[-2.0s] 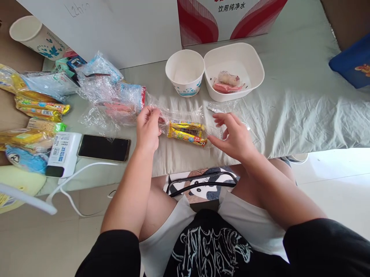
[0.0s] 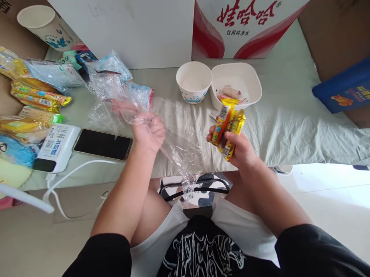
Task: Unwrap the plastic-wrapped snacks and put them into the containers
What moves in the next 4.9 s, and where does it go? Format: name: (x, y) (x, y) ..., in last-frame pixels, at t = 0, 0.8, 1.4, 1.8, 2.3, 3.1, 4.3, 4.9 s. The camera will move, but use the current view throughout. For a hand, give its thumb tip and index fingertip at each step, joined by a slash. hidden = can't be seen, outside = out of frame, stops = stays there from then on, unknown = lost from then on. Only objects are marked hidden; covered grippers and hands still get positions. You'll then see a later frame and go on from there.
yellow snack packets: (228, 127) (237, 86) stops
clear plastic wrap: (172, 142) (166, 143) (154, 142) (195, 133) (196, 139) (201, 129) (203, 133) (205, 131)
left hand: (153, 109)/(148, 121) (162, 111)/(155, 121) (151, 108)/(151, 128) (162, 105)/(159, 126) (167, 114)/(165, 118) (165, 114)/(155, 106) (158, 104)/(151, 105) (168, 115)/(158, 106)
right hand: (223, 131)/(215, 126) (237, 92)/(233, 90) (194, 148)/(196, 126) (239, 116)/(241, 101) (242, 118)/(252, 103) (238, 123)/(247, 105) (256, 117)/(255, 110) (245, 119)/(257, 109)

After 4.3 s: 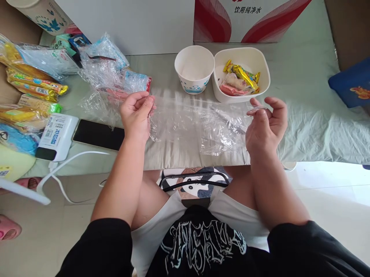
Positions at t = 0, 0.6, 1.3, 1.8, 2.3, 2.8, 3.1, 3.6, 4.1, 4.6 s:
clear plastic wrap: (201, 125) (203, 123) (200, 130) (192, 158) (211, 143) (203, 144) (199, 143) (205, 140) (197, 131) (197, 123)
left hand: (154, 93)/(146, 95) (165, 106)/(155, 96) (162, 100)/(158, 106) (182, 106)/(184, 113) (188, 149)/(200, 107) (203, 130)/(202, 124) (198, 125)/(198, 122) (186, 118)/(185, 121) (185, 115)/(179, 106) (188, 117)/(185, 115)
right hand: (259, 109)/(259, 102) (247, 112)/(261, 101) (266, 119)/(270, 109) (191, 152)/(192, 144) (204, 122)/(211, 124) (200, 123)/(209, 127) (205, 125)/(213, 119) (216, 117)/(217, 116) (208, 125)/(215, 107) (204, 123)/(209, 125)

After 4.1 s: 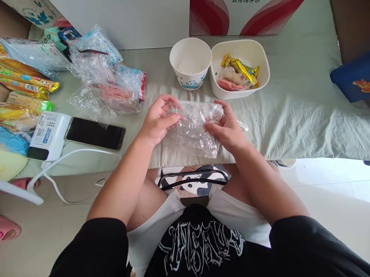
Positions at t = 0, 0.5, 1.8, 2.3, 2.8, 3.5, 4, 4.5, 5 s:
clear plastic wrap: (194, 128) (193, 119) (201, 120) (207, 123) (200, 27) hidden hidden hidden (191, 63)
pink snack packets: (118, 95) (118, 95) (118, 95) (118, 95) (118, 95) (118, 95) (115, 100) (196, 111) (204, 127)
clear plastic wrap: (111, 99) (111, 99) (111, 99) (111, 99) (111, 99) (111, 99) (101, 104) (193, 97) (208, 121)
left hand: (181, 112)/(175, 102) (184, 113)/(182, 112) (200, 127)/(202, 114) (195, 115)/(194, 118) (181, 112)/(182, 122) (183, 125)/(179, 131) unknown
right hand: (205, 121)/(212, 103) (201, 120)/(206, 122) (197, 130)/(201, 132) (209, 121)/(215, 125) (199, 54)/(203, 53) (126, 97)/(122, 82) (123, 112)/(118, 101) (197, 123)/(197, 114) (206, 124)/(197, 112)

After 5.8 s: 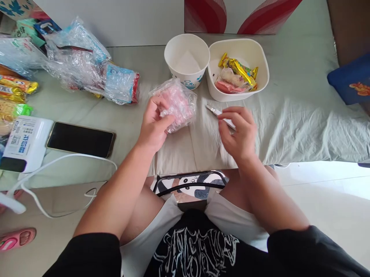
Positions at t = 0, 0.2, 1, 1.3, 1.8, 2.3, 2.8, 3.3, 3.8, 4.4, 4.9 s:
pink snack packets: (176, 106) (172, 104) (187, 118) (181, 114) (170, 106) (148, 100) (183, 121) (191, 127) (190, 128) (191, 129) (186, 130)
clear plastic wrap: (174, 104) (170, 101) (185, 115) (180, 112) (170, 103) (150, 99) (182, 121) (188, 128) (187, 135) (186, 145) (180, 149)
white utility knife: (221, 117) (221, 116) (204, 114) (196, 115) (185, 114) (209, 115) (213, 113) (221, 116) stops
left hand: (177, 114)/(165, 111) (176, 116)/(164, 107) (188, 132)/(180, 106) (185, 127)/(174, 99) (176, 116)/(164, 94) (148, 104)/(143, 88) (182, 124)/(172, 108) (151, 123)/(150, 107) (167, 125)/(165, 123) (167, 137)/(165, 134) unknown
right hand: (217, 124)/(212, 119) (227, 124)/(228, 118) (203, 121)/(196, 124) (196, 123)/(192, 127) (191, 125)/(186, 128) (209, 126)/(204, 130) (214, 130)/(209, 109) (250, 118)/(244, 110) (223, 140)/(220, 144) (214, 138)/(209, 135) (193, 145)/(189, 125)

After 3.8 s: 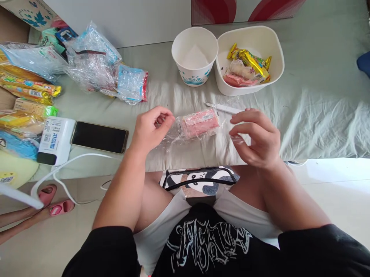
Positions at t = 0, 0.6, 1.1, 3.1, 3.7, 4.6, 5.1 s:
pink snack packets: (198, 124) (199, 125) (194, 126) (247, 49) (255, 51) stops
clear plastic wrap: (195, 130) (194, 140) (188, 145) (172, 99) (185, 165) (203, 129) (201, 143)
left hand: (175, 121)/(173, 119) (175, 132)/(174, 130) unknown
right hand: (232, 135)/(229, 139) (222, 133)/(217, 130) (201, 140)/(197, 121) (241, 62)/(243, 51) (194, 122)/(164, 89) (270, 125)/(264, 130) (227, 130)/(231, 134)

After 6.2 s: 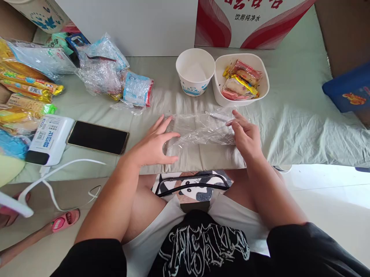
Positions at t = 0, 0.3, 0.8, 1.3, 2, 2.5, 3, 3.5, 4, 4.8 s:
clear plastic wrap: (201, 129) (199, 125) (203, 126) (201, 125) (198, 128) (194, 135) (191, 143) (190, 156) (204, 132) (211, 147)
left hand: (175, 156)/(179, 139) (169, 134)/(173, 137) (168, 117)/(173, 124) (161, 106)/(162, 114) (160, 108)/(161, 116) (163, 112)/(158, 122) (168, 121)/(153, 120) (193, 154)/(184, 136) (183, 117)/(188, 113) (191, 131)/(189, 129)
right hand: (231, 121)/(226, 129) (236, 119)/(227, 129) (232, 121)/(224, 127) (248, 115)/(237, 125) (255, 116)/(242, 130) (228, 134)/(230, 140) (231, 144)/(236, 139) (193, 159)/(186, 140) (213, 126)/(211, 128) (216, 125)/(220, 126)

